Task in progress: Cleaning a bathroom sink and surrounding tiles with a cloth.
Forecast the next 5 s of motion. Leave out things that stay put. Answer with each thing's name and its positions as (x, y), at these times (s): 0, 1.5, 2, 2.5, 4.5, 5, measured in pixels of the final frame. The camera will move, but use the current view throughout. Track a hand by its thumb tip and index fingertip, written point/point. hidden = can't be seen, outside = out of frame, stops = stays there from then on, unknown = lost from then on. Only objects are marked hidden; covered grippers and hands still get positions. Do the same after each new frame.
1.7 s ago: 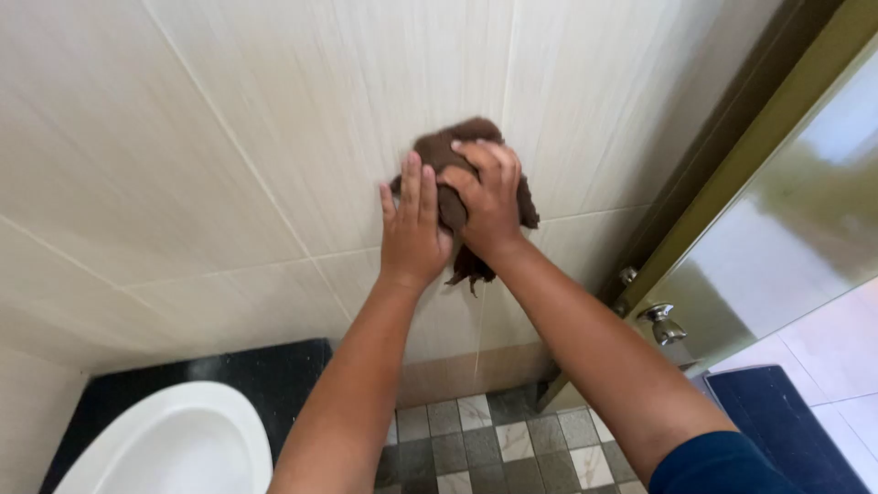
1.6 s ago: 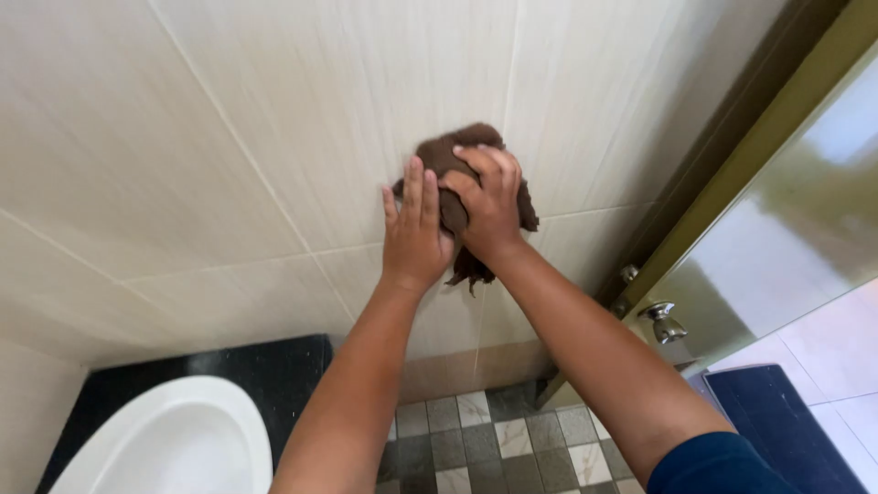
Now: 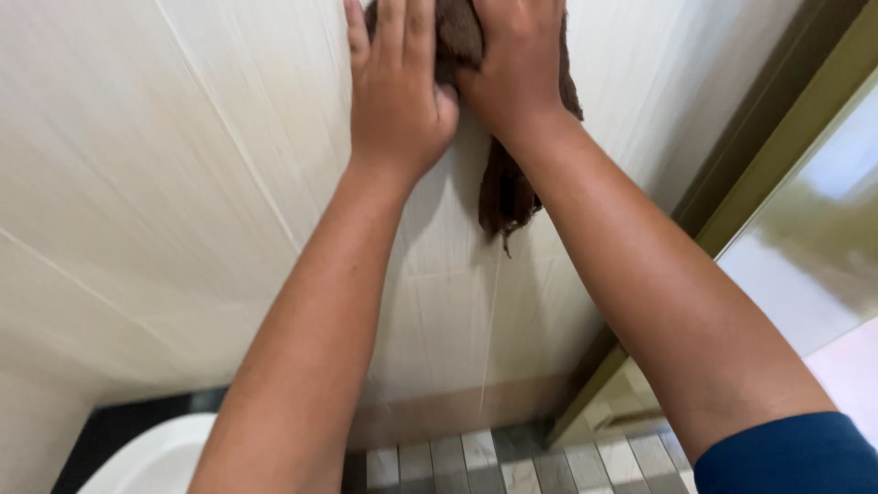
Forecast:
brown cleaning cloth: (473, 55) (484, 147) outside (480, 146) hidden (469, 193)
left hand: (430, 81)/outside (446, 179)/(449, 95) (436, 6)/outside (440, 181)/(437, 96) unknown
right hand: (461, 55)/(466, 6) (464, 136)/(468, 122) unknown

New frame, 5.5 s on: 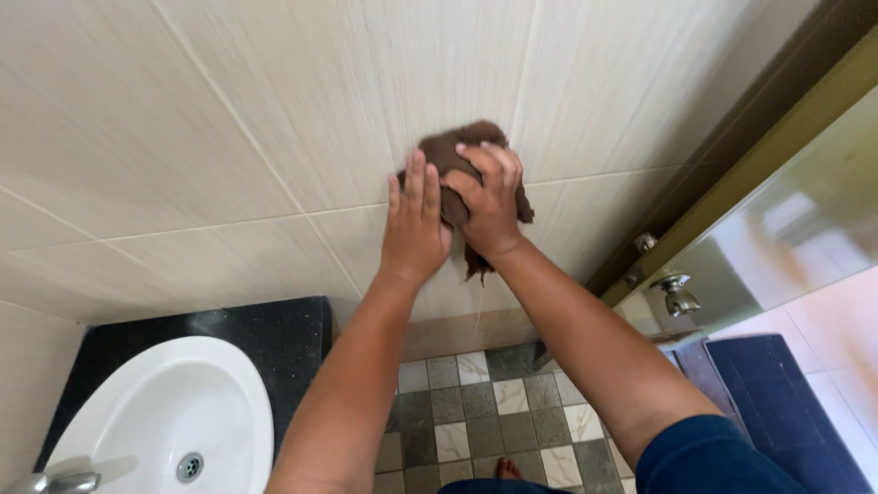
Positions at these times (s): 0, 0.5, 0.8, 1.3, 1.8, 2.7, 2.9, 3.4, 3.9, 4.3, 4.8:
brown cleaning cloth: (464, 187) (463, 123) outside outside outside (458, 210) (455, 192) (444, 12) outside outside (476, 119)
left hand: (435, 212)/(433, 163) (428, 154)/(426, 80) (426, 28)/outside outside outside (430, 243)/(425, 188) (424, 219)/(425, 163) (399, 60)/outside outside outside (439, 153)/(447, 80)
right hand: (440, 184)/(445, 178) (440, 108)/(442, 103) outside outside outside (437, 206)/(437, 201) (436, 183)/(436, 178) outside outside outside (452, 108)/(459, 98)

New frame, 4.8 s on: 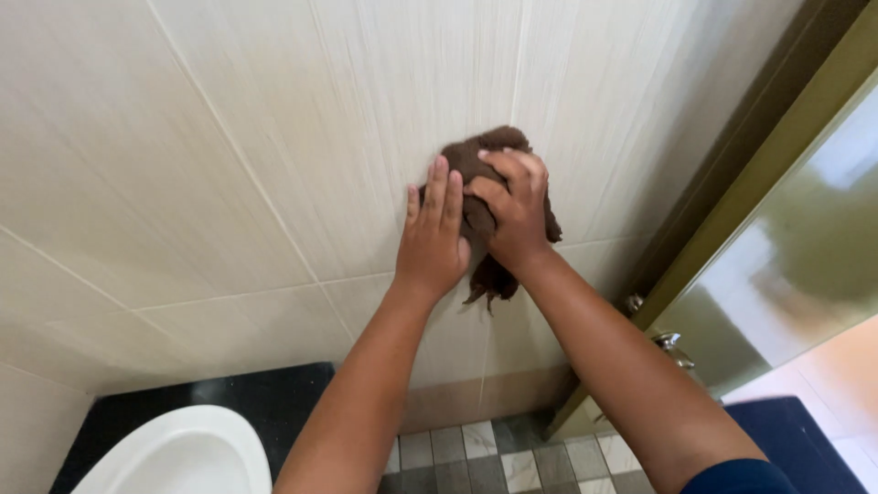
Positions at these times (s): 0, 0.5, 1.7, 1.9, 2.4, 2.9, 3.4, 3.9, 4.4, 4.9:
brown cleaning cloth: (484, 203) (473, 297) outside outside (403, 186) (425, 298) (385, 223) outside (316, 20) (389, 256)
left hand: (449, 230)/(456, 171) (449, 328)/(449, 280) outside (319, 26)/outside (378, 216)/(358, 149) (402, 325)/(392, 279) (360, 239)/(338, 185) (294, 34)/outside (285, 56)/outside (366, 275)/(343, 231)
right hand: (462, 196)/(468, 186) (460, 296)/(459, 293) unknown

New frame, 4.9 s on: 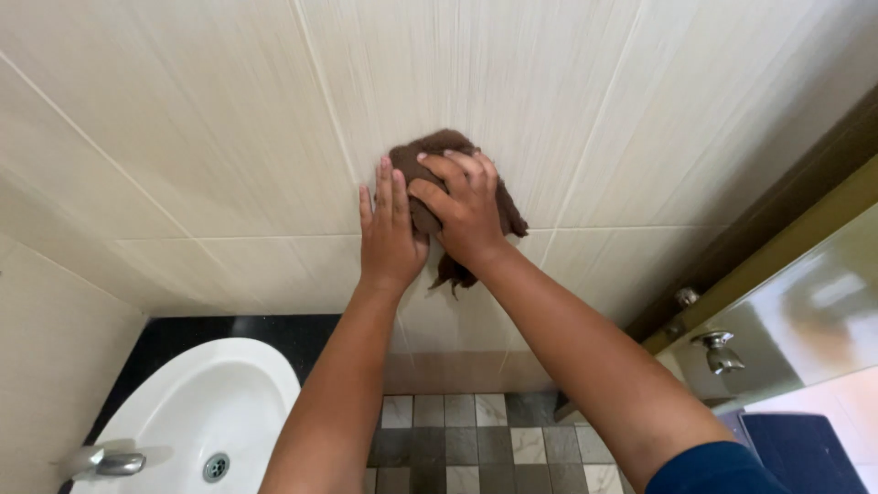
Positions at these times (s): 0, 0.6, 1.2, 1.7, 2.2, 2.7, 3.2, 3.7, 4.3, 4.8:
brown cleaning cloth: (439, 200) (426, 211) outside outside (393, 130) (436, 262) (602, 149) outside (561, 143) (529, 242)
left hand: (413, 220)/(397, 171) (401, 231)/(387, 179) outside outside (378, 165)/(343, 107) (418, 297)/(406, 248) (557, 181)/(585, 104) outside (518, 172)/(532, 98) (501, 271)/(507, 216)
right hand: (416, 195)/(412, 188) (404, 207)/(403, 198) outside outside (364, 116)/(360, 111) (421, 264)/(416, 255) (587, 143)/(594, 115) unknown

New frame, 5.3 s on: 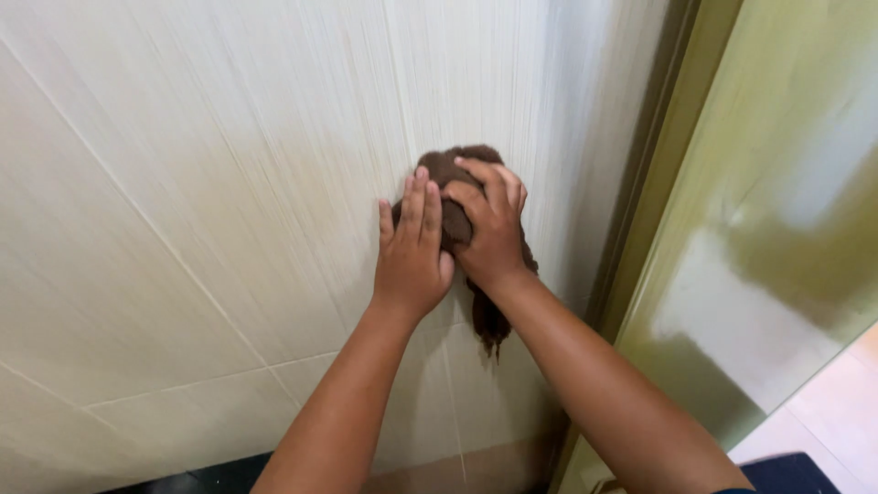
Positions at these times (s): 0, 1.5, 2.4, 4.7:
brown cleaning cloth: (464, 224) (436, 212) (445, 343) outside
left hand: (434, 249)/(432, 183) (412, 240)/(404, 177) (430, 380)/(425, 330) unknown
right hand: (452, 209)/(442, 194) (413, 195)/(416, 183) (434, 341)/(433, 337) outside

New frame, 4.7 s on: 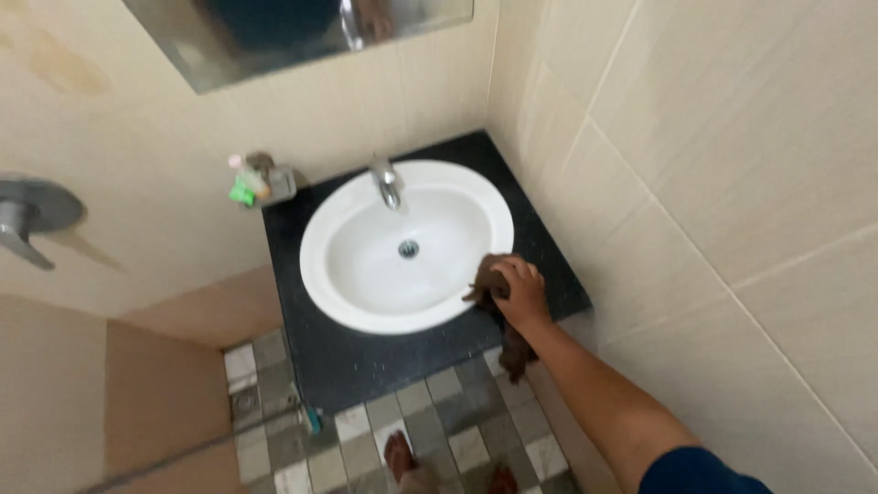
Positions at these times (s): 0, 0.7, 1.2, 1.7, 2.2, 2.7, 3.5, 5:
brown cleaning cloth: (499, 295) (489, 283) (456, 303) (522, 296) (490, 292) (515, 265) (523, 278) (527, 255)
right hand: (494, 295)/(490, 271) (490, 280)/(486, 253) (455, 319)/(443, 290) (519, 299)/(510, 268) (488, 313)/(477, 287) (513, 274)/(507, 249) (520, 285)/(516, 261) (526, 255)/(518, 228)

